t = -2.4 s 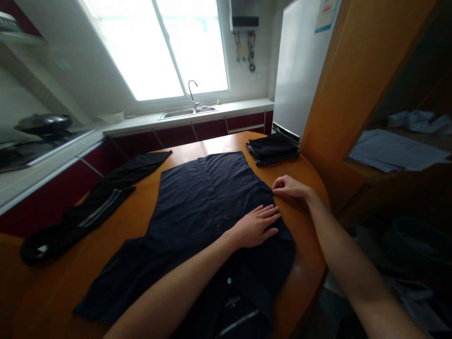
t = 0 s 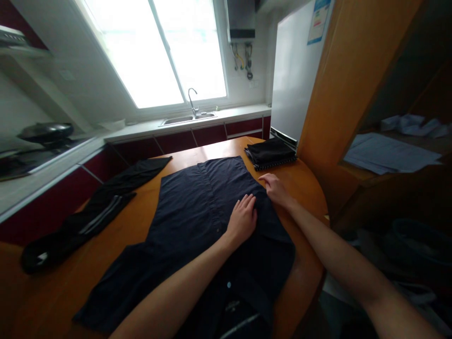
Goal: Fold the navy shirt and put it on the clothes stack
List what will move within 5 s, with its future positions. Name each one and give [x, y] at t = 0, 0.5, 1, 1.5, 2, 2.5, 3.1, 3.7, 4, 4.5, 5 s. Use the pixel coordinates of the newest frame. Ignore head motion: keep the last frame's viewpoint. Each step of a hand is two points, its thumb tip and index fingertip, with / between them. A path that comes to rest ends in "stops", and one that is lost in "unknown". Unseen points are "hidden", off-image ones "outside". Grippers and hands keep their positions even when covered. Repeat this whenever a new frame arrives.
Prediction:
left hand: [256, 210]/[259, 200] [281, 242]/[288, 230] [295, 261]/[294, 255] [295, 272]/[299, 253] [292, 255]/[292, 226] [292, 264]/[295, 232] [280, 232]/[276, 211] [281, 234]/[280, 216] [271, 221]/[265, 205] [282, 237]/[283, 217] [287, 262]/[298, 234]
right hand: [265, 182]/[257, 180] [252, 192]/[251, 184] [252, 193]/[251, 184] [252, 193]/[251, 184] [266, 176]/[261, 174] [251, 193]/[252, 183] [267, 177]/[264, 174] [268, 178]/[266, 175] [256, 186]/[253, 178] [265, 179]/[264, 175] [257, 187]/[258, 179]

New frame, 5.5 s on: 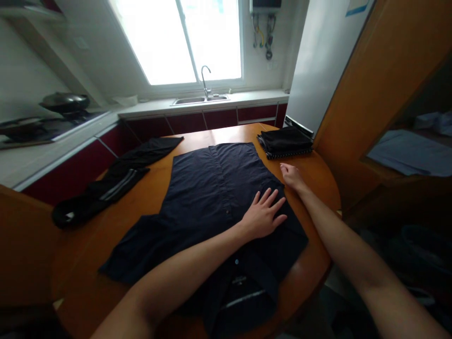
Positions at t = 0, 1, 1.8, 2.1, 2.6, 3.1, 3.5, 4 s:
navy button-up shirt: [223, 204] [233, 214] [229, 222] [229, 218] [225, 210] [226, 213] [226, 214] [230, 211]
left hand: [288, 217]/[288, 200] [121, 243]/[112, 240] [173, 211]/[171, 213] [172, 198]/[172, 201] [159, 228]/[164, 216] [159, 222]/[165, 213] [163, 209]/[172, 200] [192, 218]/[192, 202]
right hand: [282, 166]/[279, 164] [283, 170]/[280, 170] [187, 209]/[187, 205] [187, 227]/[187, 224] [194, 226]/[192, 223] [187, 255]/[173, 245] [185, 283]/[167, 267] [198, 222]/[189, 214]

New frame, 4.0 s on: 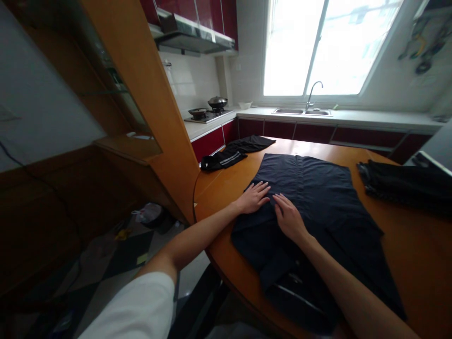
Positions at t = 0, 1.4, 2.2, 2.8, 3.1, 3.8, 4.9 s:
left hand: [269, 201]/[272, 190] [279, 208]/[273, 191] [257, 184]/[256, 176] [273, 201]/[268, 188] [271, 195]/[266, 184] [276, 203]/[272, 190] [282, 214]/[287, 203]
right hand: [276, 206]/[270, 197] [334, 212]/[346, 203] [381, 208]/[378, 206] stops

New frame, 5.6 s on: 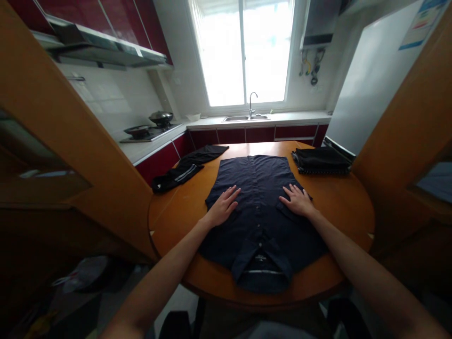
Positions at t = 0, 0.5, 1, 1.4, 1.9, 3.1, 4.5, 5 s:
left hand: [238, 203]/[241, 191] [236, 209]/[239, 193] [223, 240]/[225, 222] [215, 265]/[216, 241] [216, 210]/[215, 200] [229, 220]/[229, 207] unknown

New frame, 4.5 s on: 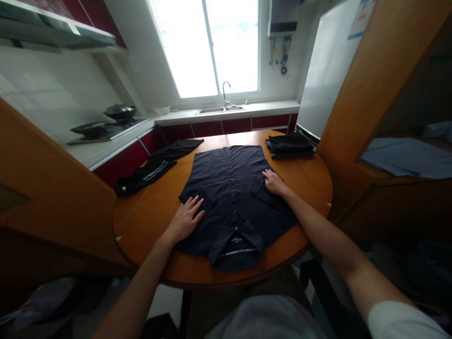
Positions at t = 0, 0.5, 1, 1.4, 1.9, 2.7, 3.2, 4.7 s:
right hand: [266, 178]/[261, 172] [267, 176]/[260, 168] [262, 262]/[246, 243] [257, 237]/[255, 243] [256, 221]/[254, 216] [257, 217]/[257, 219] [257, 218]/[257, 216] [263, 219]/[261, 219]

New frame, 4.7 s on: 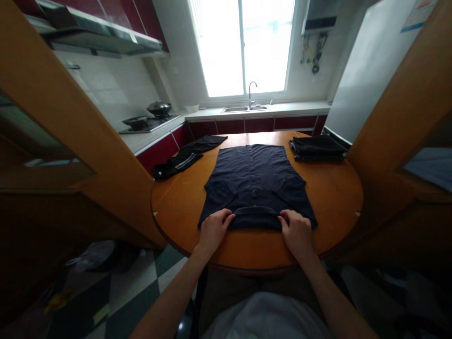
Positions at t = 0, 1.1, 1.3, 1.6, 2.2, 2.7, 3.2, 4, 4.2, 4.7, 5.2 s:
left hand: [232, 215]/[232, 214] [253, 242]/[252, 218] [246, 243]/[243, 218] [232, 245]/[224, 221] [214, 241]/[215, 221] [241, 226]/[247, 212] [248, 223]/[248, 209] [240, 208]/[245, 199] [251, 224]/[259, 211] [253, 238]/[261, 219] [252, 244]/[260, 226]
right hand: [282, 216]/[280, 216] [261, 240]/[265, 217] [269, 239]/[274, 217] [283, 239]/[288, 217] [325, 232]/[327, 212] [278, 229]/[273, 211] [271, 219]/[269, 206] [274, 205]/[270, 196] [273, 206]/[269, 198] [261, 236]/[257, 215] [264, 238]/[258, 222]

